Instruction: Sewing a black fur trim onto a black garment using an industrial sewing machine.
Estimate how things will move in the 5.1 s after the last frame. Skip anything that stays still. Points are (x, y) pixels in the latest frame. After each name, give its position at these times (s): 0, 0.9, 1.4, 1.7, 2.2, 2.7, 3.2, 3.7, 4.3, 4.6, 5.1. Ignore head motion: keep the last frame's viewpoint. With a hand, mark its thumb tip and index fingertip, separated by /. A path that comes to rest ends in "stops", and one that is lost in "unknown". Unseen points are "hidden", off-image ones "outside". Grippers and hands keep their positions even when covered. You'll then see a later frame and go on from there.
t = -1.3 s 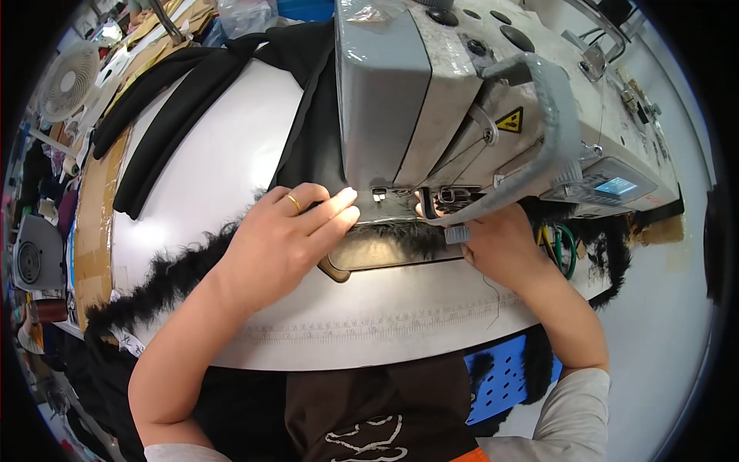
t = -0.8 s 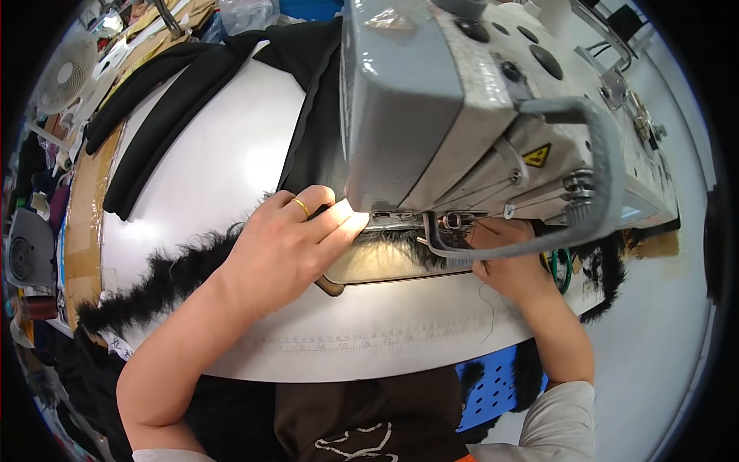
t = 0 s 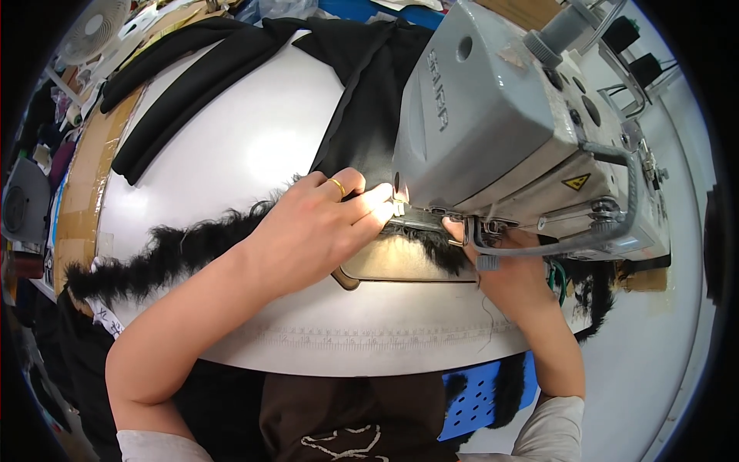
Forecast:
black fur trim strip: (185, 248) (201, 235) (209, 231) (208, 230) (195, 238) (201, 235) (206, 232) (180, 249) (189, 245) (196, 246) (207, 246)
black garment: (364, 110) (366, 69) (365, 64) (379, 68) (377, 74) (342, 42) (390, 227) (371, 226) (383, 229) (336, 43) (343, 47)
left hand: (348, 234)/(370, 218) (346, 237)/(378, 218) (346, 240)/(376, 221) (353, 235)/(373, 223) (342, 213)/(379, 191) (332, 216)/(359, 205) (319, 227)/(354, 205) (313, 230)/(346, 215) (320, 231)/(358, 215) (339, 237)/(371, 223) (355, 243)/(377, 228)
right hand: (478, 248)/(470, 234) (486, 265)/(461, 229) (488, 268)/(467, 238) (481, 262)/(469, 234) (434, 239)/(432, 221) (443, 252)/(438, 238) (436, 257)/(433, 240) (436, 251)/(428, 240) (451, 252)/(441, 239) (468, 255)/(452, 237) (476, 265)/(453, 239)

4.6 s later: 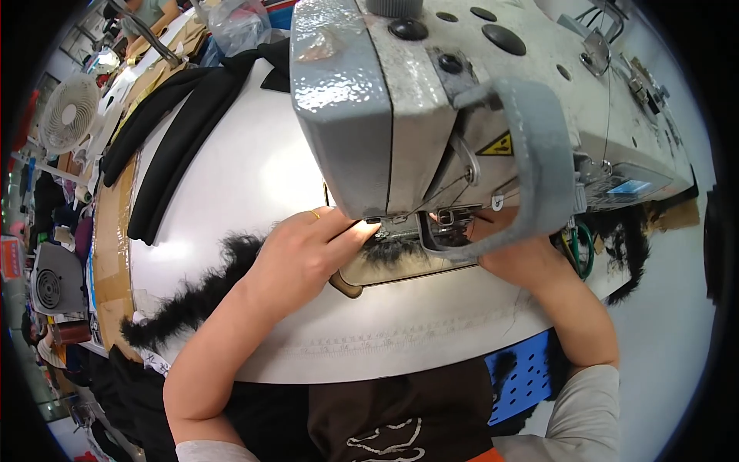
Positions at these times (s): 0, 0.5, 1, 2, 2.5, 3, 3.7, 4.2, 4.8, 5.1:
black fur trim strip: (210, 289) (219, 287) (220, 288) (205, 309) (203, 299) (202, 303) (186, 321) (280, 358) (440, 419) (590, 287)
black garment: (278, 67) (285, 68) (371, 101) (525, 204) stops
scissors with yellow and green handles: (576, 243) (576, 243) (576, 243) (569, 250) (553, 324) (393, 288) (570, 327) (566, 286) (565, 241) (565, 241)
left hand: (339, 249)/(365, 228) (355, 251)/(371, 232) (351, 249)/(363, 235) (339, 222)/(353, 206) (349, 206)/(345, 197) (348, 212)/(343, 203) (289, 168)/(293, 172) (385, 263)/(395, 249) (549, 287)/(556, 249) (552, 328)/(559, 297)
right hand: (477, 233)/(454, 220) (488, 242)/(455, 222) (478, 229)/(444, 206) (564, 264)/(581, 225) (534, 339)/(550, 301) (397, 279)/(401, 292) (558, 334)/(563, 308) (562, 293)/(568, 265) (570, 322)/(553, 323) (656, 215)/(646, 219)

